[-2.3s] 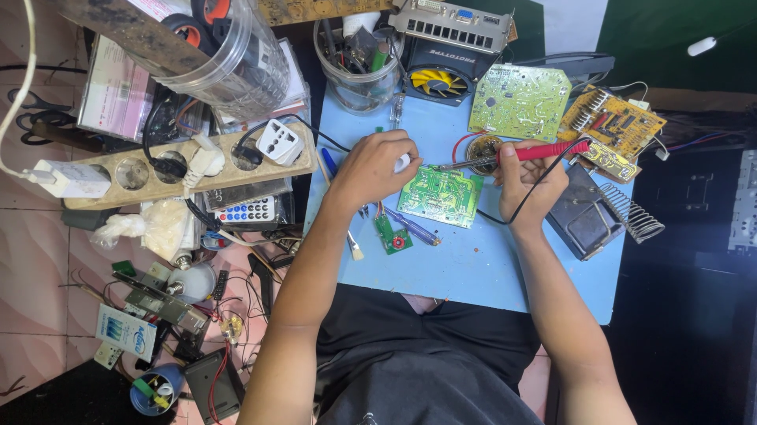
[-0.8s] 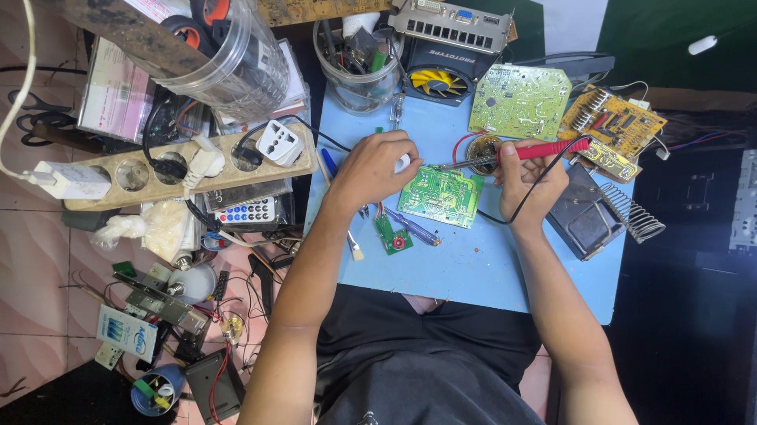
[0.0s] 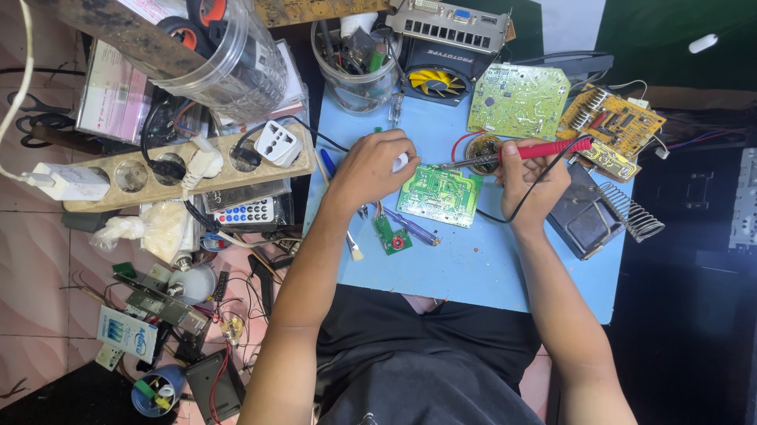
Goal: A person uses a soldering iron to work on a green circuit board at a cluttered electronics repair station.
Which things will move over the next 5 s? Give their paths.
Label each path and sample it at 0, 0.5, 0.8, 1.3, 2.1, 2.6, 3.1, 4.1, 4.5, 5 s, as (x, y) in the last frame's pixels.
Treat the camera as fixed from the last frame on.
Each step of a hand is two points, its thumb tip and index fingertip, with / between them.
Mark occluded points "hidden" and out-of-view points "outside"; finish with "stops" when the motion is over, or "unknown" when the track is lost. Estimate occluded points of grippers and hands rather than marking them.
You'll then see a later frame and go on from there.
red soldering iron: (518, 152) (517, 153) (515, 156) (512, 161) (509, 166) (510, 166) (524, 151) stops
right hand: (509, 145)/(514, 142) (507, 144)/(512, 144) (503, 149)/(509, 145) (495, 154)/(504, 150) (490, 160)/(500, 156) (493, 159)/(503, 157) (519, 140)/(521, 141) (513, 144)/(517, 144) (512, 144)/(517, 144) (520, 138)/(520, 139)

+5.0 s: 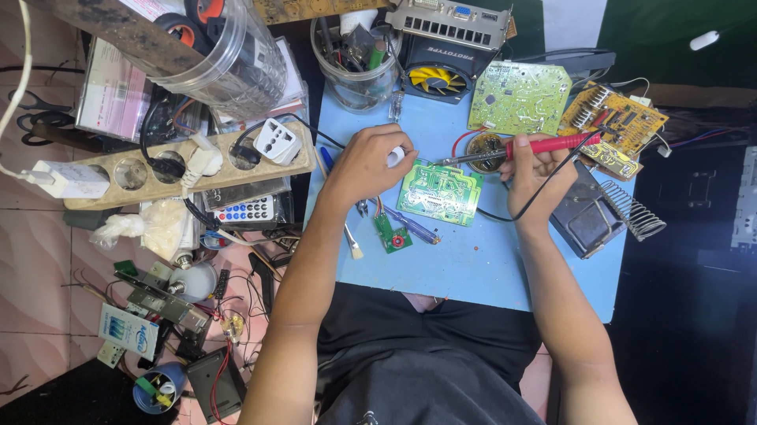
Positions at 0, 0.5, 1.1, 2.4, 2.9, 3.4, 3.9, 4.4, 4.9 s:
right hand: (521, 135)/(521, 136) (514, 140)/(518, 140) (511, 143)/(517, 143) stops

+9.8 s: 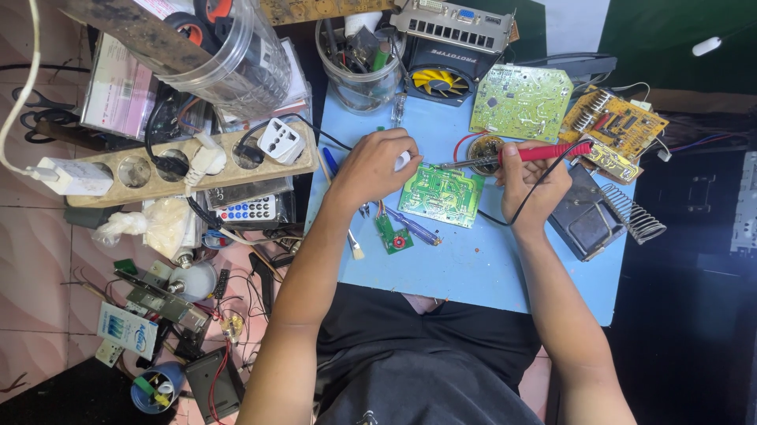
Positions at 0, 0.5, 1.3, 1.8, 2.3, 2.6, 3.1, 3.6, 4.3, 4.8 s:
red soldering iron: (519, 155) (523, 156) (538, 155) (539, 157) (537, 154) (528, 155) (512, 158) (503, 155) (511, 159) (523, 148)
right hand: (509, 147)/(514, 146) (514, 145)/(519, 142) (539, 144)/(540, 142) (536, 142)/(542, 150) (532, 140)/(538, 147) (517, 150)/(531, 143) (496, 161)/(513, 147) (489, 161)/(515, 148) (505, 158)/(522, 150) (513, 142)/(521, 137)

